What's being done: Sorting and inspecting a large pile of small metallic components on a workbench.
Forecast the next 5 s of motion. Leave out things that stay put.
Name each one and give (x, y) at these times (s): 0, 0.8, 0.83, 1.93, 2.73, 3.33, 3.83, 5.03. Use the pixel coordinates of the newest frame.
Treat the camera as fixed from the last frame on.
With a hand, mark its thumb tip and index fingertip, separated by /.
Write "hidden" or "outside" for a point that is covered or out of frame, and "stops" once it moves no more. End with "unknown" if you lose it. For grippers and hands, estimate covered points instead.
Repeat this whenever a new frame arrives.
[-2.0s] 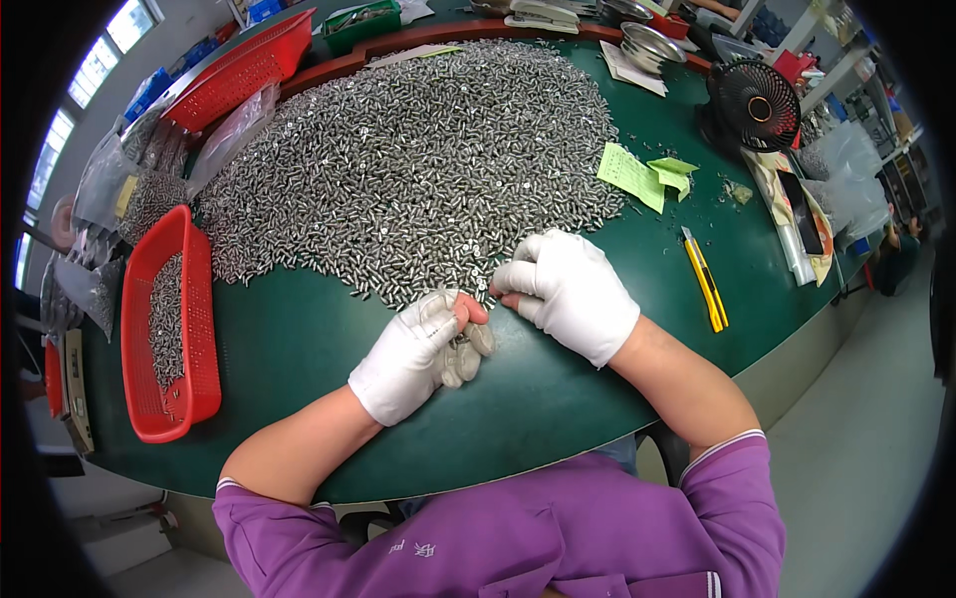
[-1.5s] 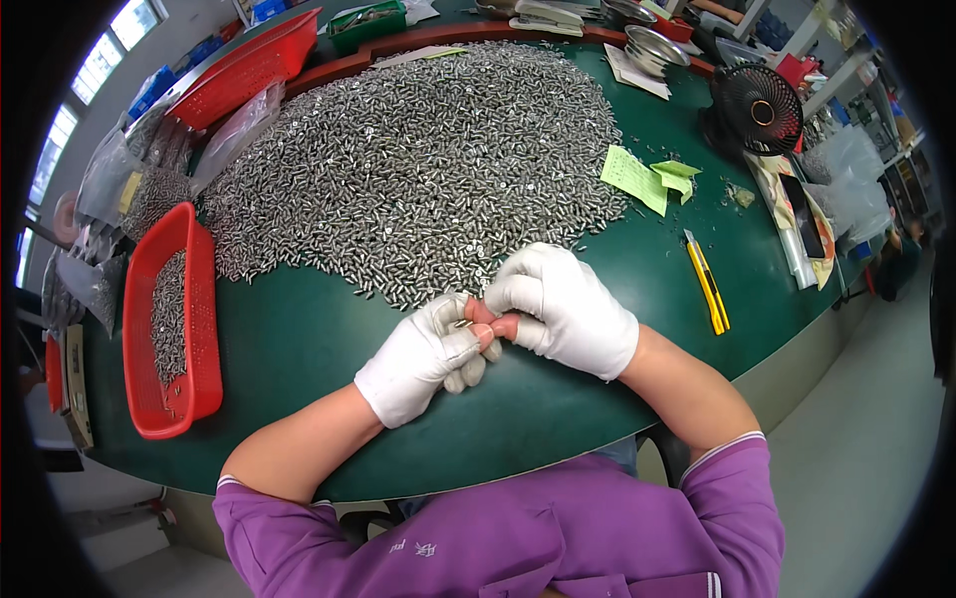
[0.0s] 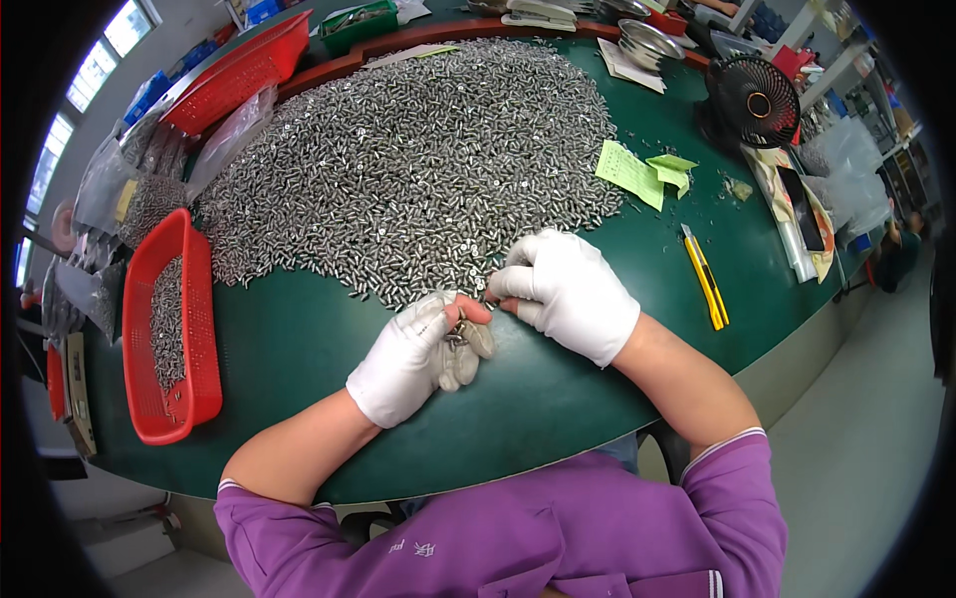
left hand: (456, 299)/(483, 318) (475, 315)/(482, 319) (473, 314)/(481, 317) (463, 302)/(487, 324) (471, 321)/(478, 308) (458, 301)/(487, 309) (479, 321)/(482, 324) (466, 304)/(477, 315)
right hand: (508, 304)/(500, 291) (499, 311)/(492, 295) (501, 309)/(494, 293) (502, 302)/(498, 287) (489, 320)/(486, 307) (528, 285)/(529, 278) (502, 303)/(495, 286) (498, 297)/(498, 287)

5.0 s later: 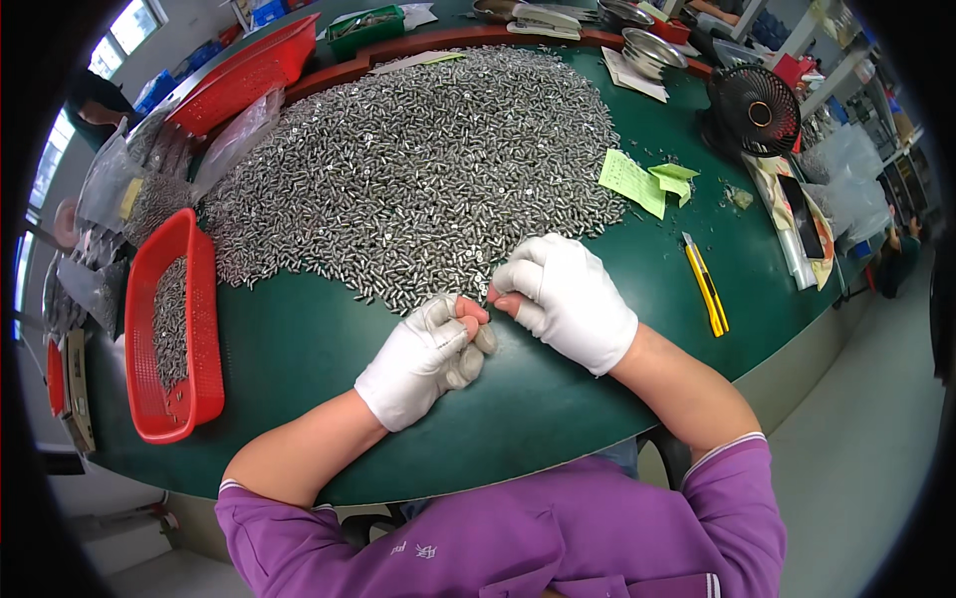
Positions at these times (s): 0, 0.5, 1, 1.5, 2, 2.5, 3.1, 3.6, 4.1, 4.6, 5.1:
handful of small metal pins: hidden (458, 347) (461, 346) (464, 346) (465, 345) (465, 344) (457, 344) (451, 330) (446, 329) (443, 339) (450, 360)
left hand: (469, 309)/(480, 320) (468, 311)/(476, 318) (473, 315)/(486, 321) (470, 318)/(483, 327) (479, 319)/(491, 329) (471, 313)/(488, 330) (462, 308)/(481, 322) (442, 296)/(461, 312) (434, 289)/(455, 318) (442, 300)/(460, 313) (469, 336)/(478, 340)
right hand: (501, 302)/(500, 293) (530, 286)/(521, 279) (505, 319)/(509, 293) (510, 293)/(507, 279) (498, 323)/(497, 305) (534, 265)/(529, 256) (538, 283)/(541, 271) (549, 258)/(550, 247) (537, 289)/(527, 283) (516, 306)/(514, 295) (488, 332)/(479, 320)

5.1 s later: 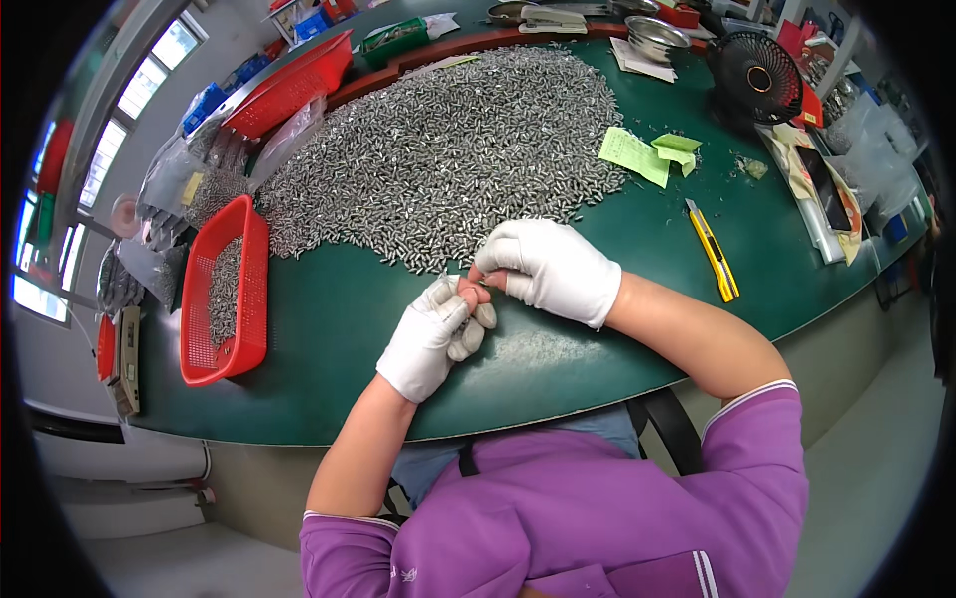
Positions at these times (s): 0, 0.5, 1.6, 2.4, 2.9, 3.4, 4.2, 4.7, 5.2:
handful of small metal pins: (454, 311) (457, 329) (453, 324) (457, 343) (454, 335) (451, 328) (453, 330) (454, 331) hidden
left hand: (471, 290)/(482, 296) (456, 298)/(476, 304) (439, 299)/(461, 303) (460, 312)/(468, 307) (463, 315)/(467, 309) (438, 301)/(464, 305) (462, 316)/(466, 297) (449, 306)/(458, 308) (454, 308)/(455, 308)
right hand: (490, 288)/(482, 277) (487, 284)/(487, 270) (500, 287)/(495, 277) (475, 314)/(468, 297) (482, 317)/(472, 301) (499, 272)/(488, 261) (476, 310)/(473, 290) (493, 282)/(485, 268) (503, 277)/(493, 266)

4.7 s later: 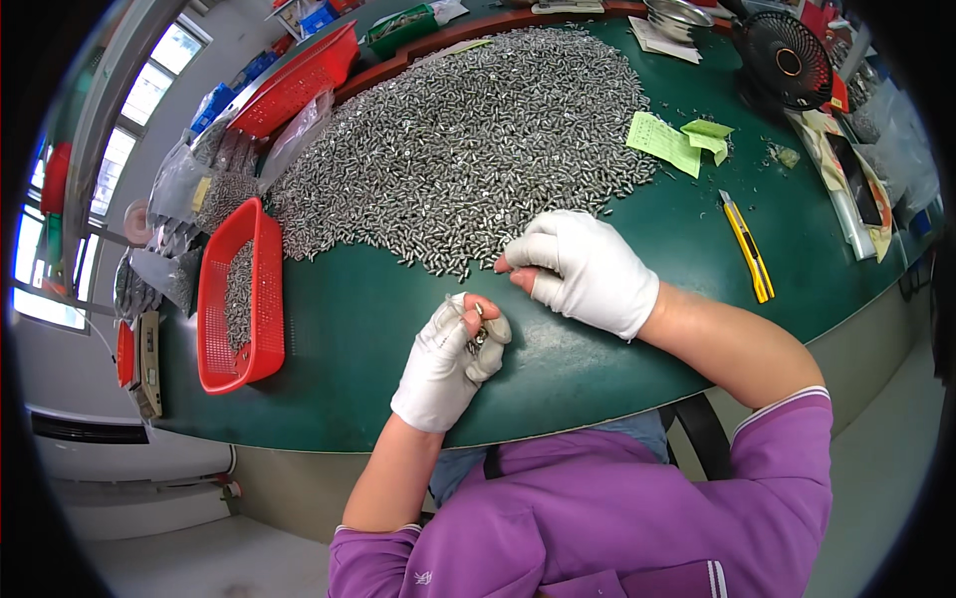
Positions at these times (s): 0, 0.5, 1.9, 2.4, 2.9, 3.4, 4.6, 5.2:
handful of small metal pins: (478, 338) hidden (464, 320) (468, 336) (502, 336) (503, 357) stops
left hand: (472, 312)/(482, 313) (477, 314)/(479, 313) (446, 293)/(473, 291) (441, 312)/(467, 306) (515, 333)/(522, 320) (499, 325)/(516, 325) (496, 318)/(521, 326) (501, 317)/(517, 325)
right hand: (518, 284)/(510, 269) (529, 277)/(518, 266) (530, 244)/(524, 245) (574, 262)/(572, 262) (529, 329)/(524, 310) (563, 243)/(555, 234) (554, 284)/(550, 274) (545, 282)/(535, 270)

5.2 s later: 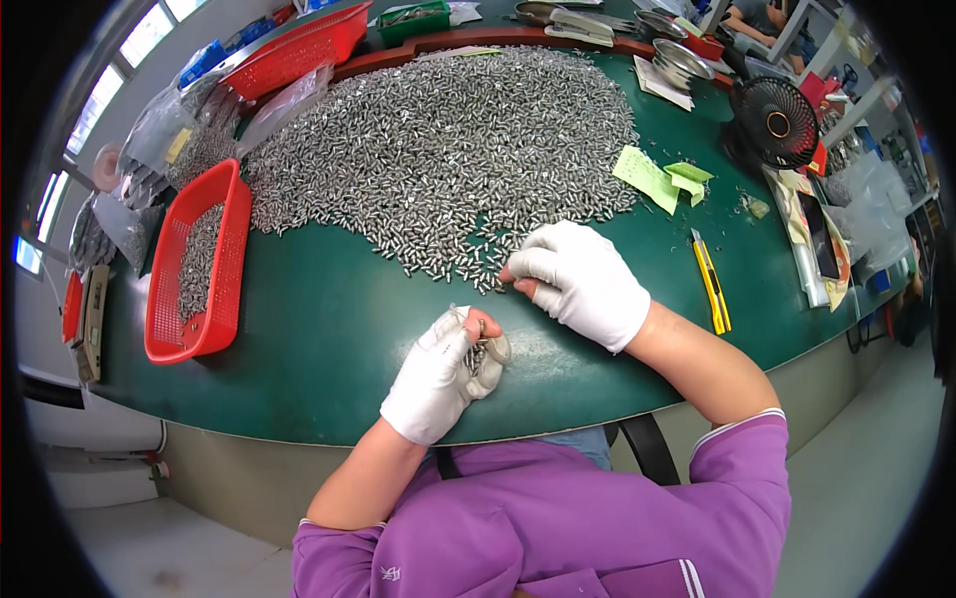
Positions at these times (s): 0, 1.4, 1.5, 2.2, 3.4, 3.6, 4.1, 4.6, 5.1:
right hand: (519, 290)/(512, 278) (513, 298)/(504, 286) (513, 302)/(507, 290) (518, 287)/(509, 275) (515, 291)/(511, 280) (525, 274)/(523, 264) (508, 309)/(509, 293) (519, 278)/(512, 268) (503, 305)/(503, 296)

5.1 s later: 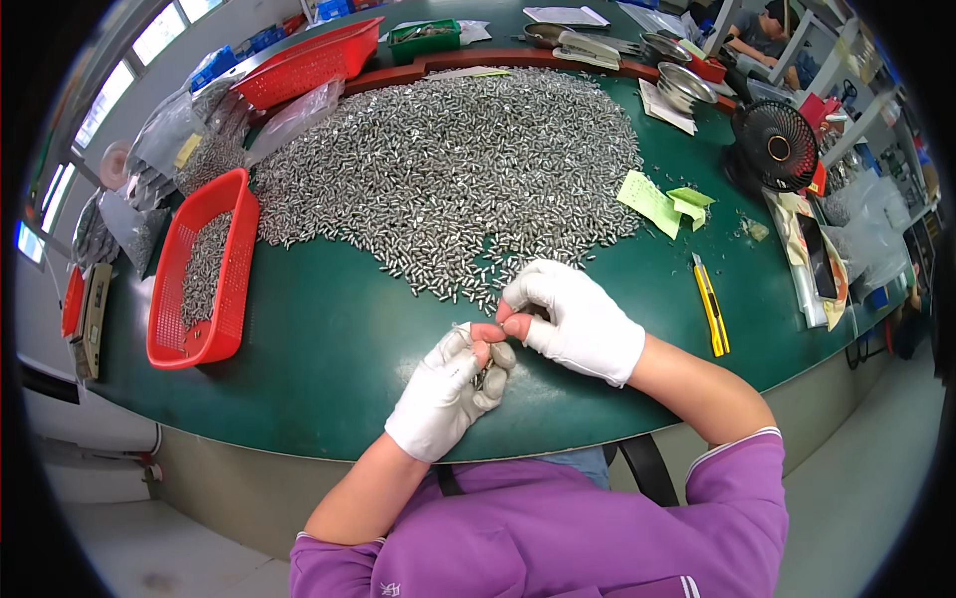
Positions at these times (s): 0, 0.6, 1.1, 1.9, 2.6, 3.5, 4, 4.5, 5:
left hand: (478, 341)/(497, 341) (473, 339)/(490, 344) (477, 346)/(492, 335) (459, 333)/(492, 335) (492, 348)/(497, 343) (484, 347)/(496, 343) (485, 342)/(493, 339) (490, 344)/(495, 353) (465, 329)/(480, 338)
right hand: (509, 326)/(510, 317) (533, 289)/(526, 277) (524, 308)/(526, 297) (553, 275)/(555, 269) (508, 342)/(502, 330) (553, 297)/(551, 289) (541, 311)/(545, 302) (526, 333)/(520, 322) (567, 342)/(549, 334)

